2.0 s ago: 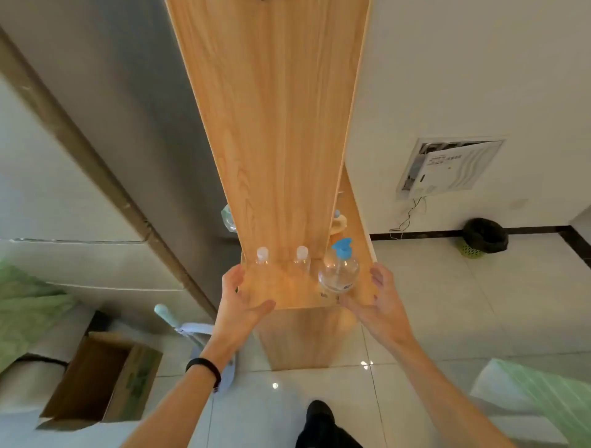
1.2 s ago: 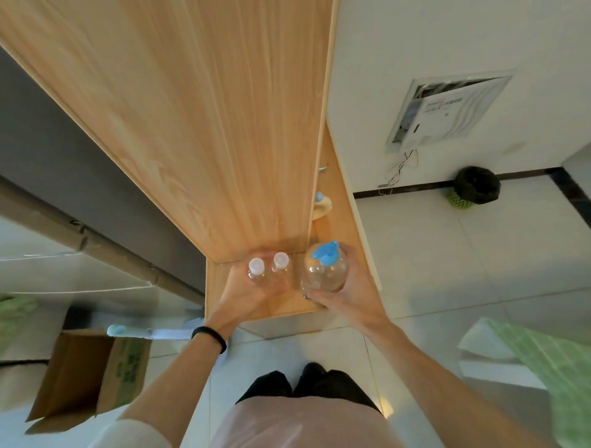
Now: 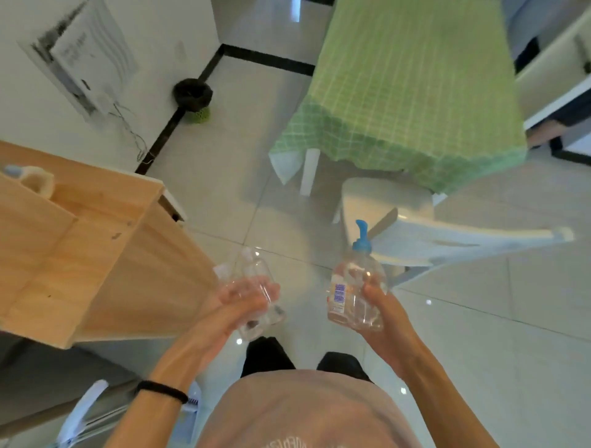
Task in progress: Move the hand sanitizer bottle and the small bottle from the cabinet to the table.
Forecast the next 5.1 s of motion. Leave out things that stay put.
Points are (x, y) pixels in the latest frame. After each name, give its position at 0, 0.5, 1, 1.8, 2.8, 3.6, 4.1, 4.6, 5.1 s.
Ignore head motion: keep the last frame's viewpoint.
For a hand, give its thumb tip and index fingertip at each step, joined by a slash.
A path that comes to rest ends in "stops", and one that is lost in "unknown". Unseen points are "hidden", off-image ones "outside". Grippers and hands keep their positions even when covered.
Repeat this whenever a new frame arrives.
clear sanitizer bottle with blue pump: (357, 286) outside outside outside outside outside outside (589, 23) (502, 21)
small clear plastic bottle: (237, 303) (499, 380) (553, 350) outside outside outside outside (563, 49) (496, 43)
small clear plastic bottle: (261, 288) (532, 379) (585, 360) outside outside outside outside (569, 39) (500, 34)
small translucent white cap: (223, 272) (510, 345) (570, 321) outside outside outside outside (557, 35) (495, 35)
small translucent white cap: (249, 255) (544, 343) outside outside outside outside outside (567, 20) (502, 23)
left hand: (271, 300)/(271, 283) (541, 396)/(515, 368) (582, 375)/(567, 355) outside outside outside outside (577, 43)/(557, 45) (503, 44)/(497, 36)
right hand: (354, 286)/(340, 273) outside/(588, 417) outside outside outside outside outside outside/(571, 26) (505, 29)/(496, 20)

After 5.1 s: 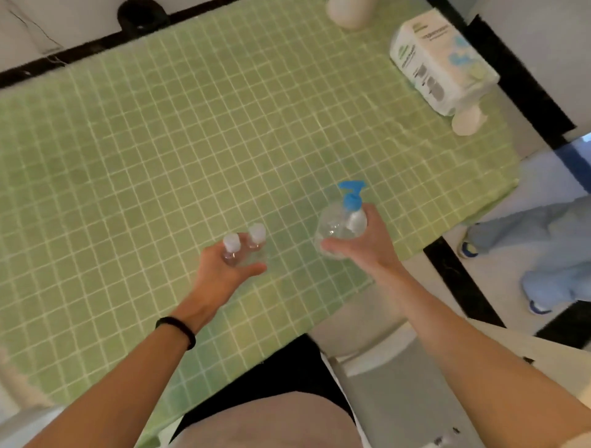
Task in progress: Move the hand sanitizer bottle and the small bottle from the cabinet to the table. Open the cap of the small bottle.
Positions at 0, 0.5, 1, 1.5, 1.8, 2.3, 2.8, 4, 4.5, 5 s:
clear sanitizer bottle with blue pump: (342, 224) (342, 188) (342, 188) (342, 188) (342, 188) (342, 188) (342, 188) (346, 163) (342, 157) (334, 149)
small clear plastic bottle: (234, 256) (256, 223) (260, 235) (261, 236) (261, 236) (261, 236) (271, 234) (304, 201) (291, 187) (287, 180)
small clear plastic bottle: (256, 248) (276, 220) (279, 222) (279, 222) (279, 222) (279, 222) (281, 219) (313, 187) (303, 174) (300, 167)
small translucent white cap: (232, 242) (252, 215) (258, 227) (258, 227) (258, 227) (258, 227) (268, 229) (300, 189) (286, 174) (284, 168)
small translucent white cap: (257, 233) (277, 211) (278, 212) (278, 212) (278, 212) (278, 212) (279, 210) (312, 173) (301, 159) (299, 153)
left hand: (263, 267)/(256, 244) (282, 233)/(276, 213) (277, 249)/(269, 216) (275, 267)/(253, 216) (269, 269)/(237, 217) (281, 251)/(257, 208) (294, 235)/(267, 206) (320, 200)/(307, 180) (306, 191)/(298, 171) (305, 182)/(296, 162)
right hand: (321, 244)/(343, 213) (330, 211)/(346, 172) (350, 232)/(387, 185) (346, 261)/(384, 214) (343, 283)/(374, 231) (338, 281)/(369, 225) (346, 227)/(340, 175) (336, 184)/(337, 145) (330, 177)/(331, 139) (324, 168)/(326, 130)

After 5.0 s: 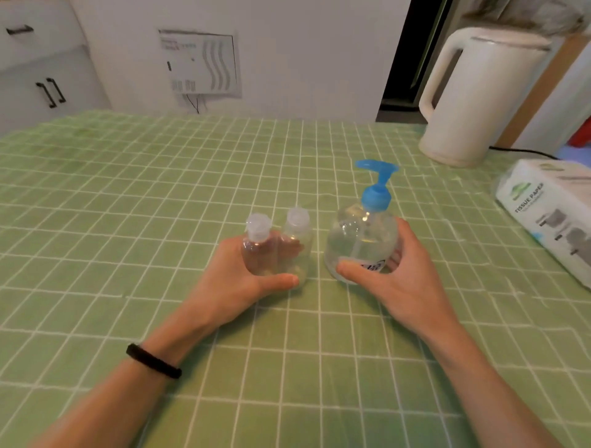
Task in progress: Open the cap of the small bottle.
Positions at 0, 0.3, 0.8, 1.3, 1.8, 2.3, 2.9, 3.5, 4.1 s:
clear sanitizer bottle with blue pump: (363, 238) (363, 243) (365, 247) (375, 248) stops
small clear plastic bottle: (260, 254) (257, 257) (260, 255) (266, 264) (281, 289) stops
small clear plastic bottle: (295, 249) (292, 253) (298, 256) (305, 268) (319, 301) (322, 305) stops
small translucent white cap: (259, 226) (255, 231) (260, 225) (269, 233) (285, 258) stops
small translucent white cap: (298, 219) (294, 220) (300, 215) (309, 227) (331, 262) (334, 262) (334, 260) (331, 256) (331, 254)
left hand: (296, 282)/(296, 243) (293, 286)/(292, 247) (295, 284)/(290, 241) (295, 290)/(291, 250) (310, 315)/(309, 274) (315, 318)/(312, 277) (318, 320)/(314, 279) stops
right hand: (337, 272)/(363, 218) (338, 272)/(369, 216) (338, 266)/(368, 224) (326, 261)/(333, 228) (317, 274)/(324, 257) (320, 267)/(330, 266) (329, 260)/(325, 257) (350, 252)/(353, 230) (344, 254)/(352, 227)

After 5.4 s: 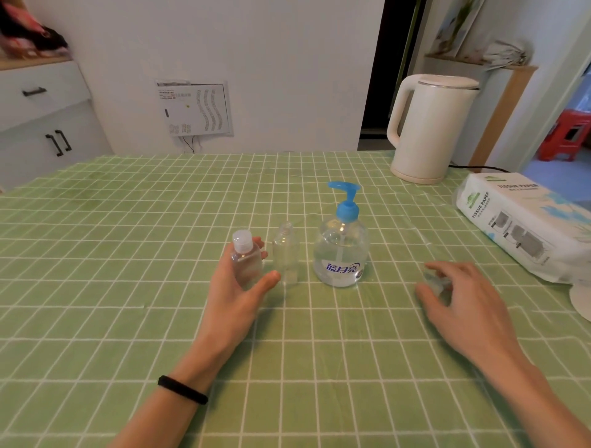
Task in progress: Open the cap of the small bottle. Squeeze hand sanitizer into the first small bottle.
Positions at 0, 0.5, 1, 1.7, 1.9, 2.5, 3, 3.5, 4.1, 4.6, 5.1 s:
clear sanitizer bottle with blue pump: (342, 247) (342, 247) (342, 247) (342, 247) (342, 247) (342, 247) (342, 247) (342, 247) (348, 254) (366, 279) (369, 284)
small clear plastic bottle: (247, 266) (297, 285) (292, 288) (284, 282) (284, 283) (296, 280) (297, 280) (293, 276) (291, 269) (293, 268) (306, 233)
small translucent white cap: (243, 240) (323, 263) (333, 274) (330, 266) (332, 267) (370, 259) (454, 302) stops
left hand: (276, 276)/(261, 242) (320, 309)/(302, 276) (310, 302)/(300, 267) (300, 292)/(296, 262) (299, 292)/(295, 263) (304, 283)/(301, 269) (305, 287)/(305, 269) (288, 282)/(298, 262) (288, 275)/(294, 257) (291, 279)/(294, 254) (314, 243)/(311, 213)
right hand: (420, 283)/(427, 262) (308, 265)/(313, 254) (327, 265)/(332, 268) (335, 264)/(340, 236) (333, 264)/(335, 241) (364, 259)/(372, 246) (446, 295)/(449, 291) (399, 249)/(421, 213) (324, 270)/(345, 219) (344, 300)/(359, 243) (408, 173)/(349, 201)

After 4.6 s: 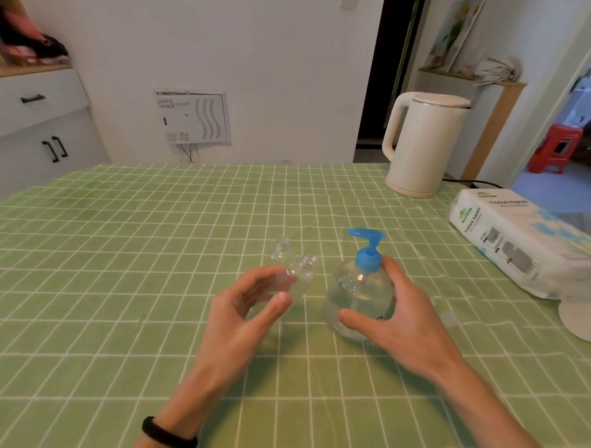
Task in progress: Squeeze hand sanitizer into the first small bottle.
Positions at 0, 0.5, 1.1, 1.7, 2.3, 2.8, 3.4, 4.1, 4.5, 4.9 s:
clear sanitizer bottle with blue pump: (361, 297) (363, 301) (358, 303) (356, 306) (352, 312) stops
small clear plastic bottle: (289, 285) (302, 251) (297, 262) (303, 264) (301, 273) stops
left hand: (287, 296)/(290, 270) (310, 261)/(307, 231) (311, 276)/(304, 240) (319, 280)/(311, 244) (314, 283)/(309, 243) (312, 285)/(307, 244) (310, 285)/(304, 244) (310, 284)/(306, 243) (309, 287)/(305, 245) (312, 289)/(307, 247)
right hand: (339, 316)/(354, 259) (402, 194)/(345, 219) (384, 227)/(356, 277) (380, 232)/(353, 279) (369, 243)/(344, 286) (369, 240)/(350, 285) (377, 238)/(351, 286) (368, 239)/(351, 287) (383, 231)/(350, 287) (366, 244)/(348, 288)

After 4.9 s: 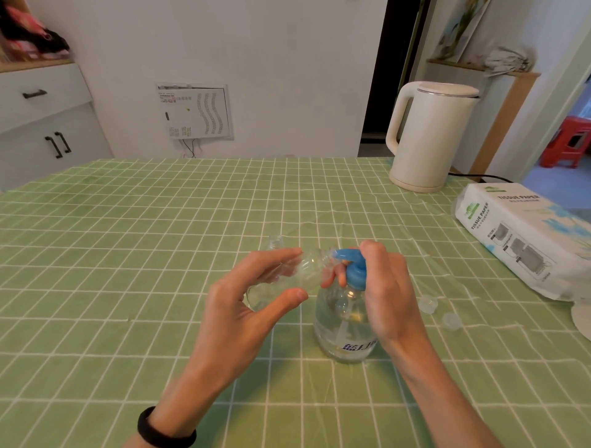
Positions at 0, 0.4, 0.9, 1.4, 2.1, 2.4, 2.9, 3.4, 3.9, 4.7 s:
right hand: (362, 242)/(343, 289) (364, 242)/(344, 288) (369, 235)/(344, 288) (377, 233)/(344, 289) (376, 233)/(345, 289) (361, 245)/(344, 291) (364, 240)/(345, 290) (377, 233)/(346, 291) (374, 235)/(344, 289) (366, 238)/(342, 290)

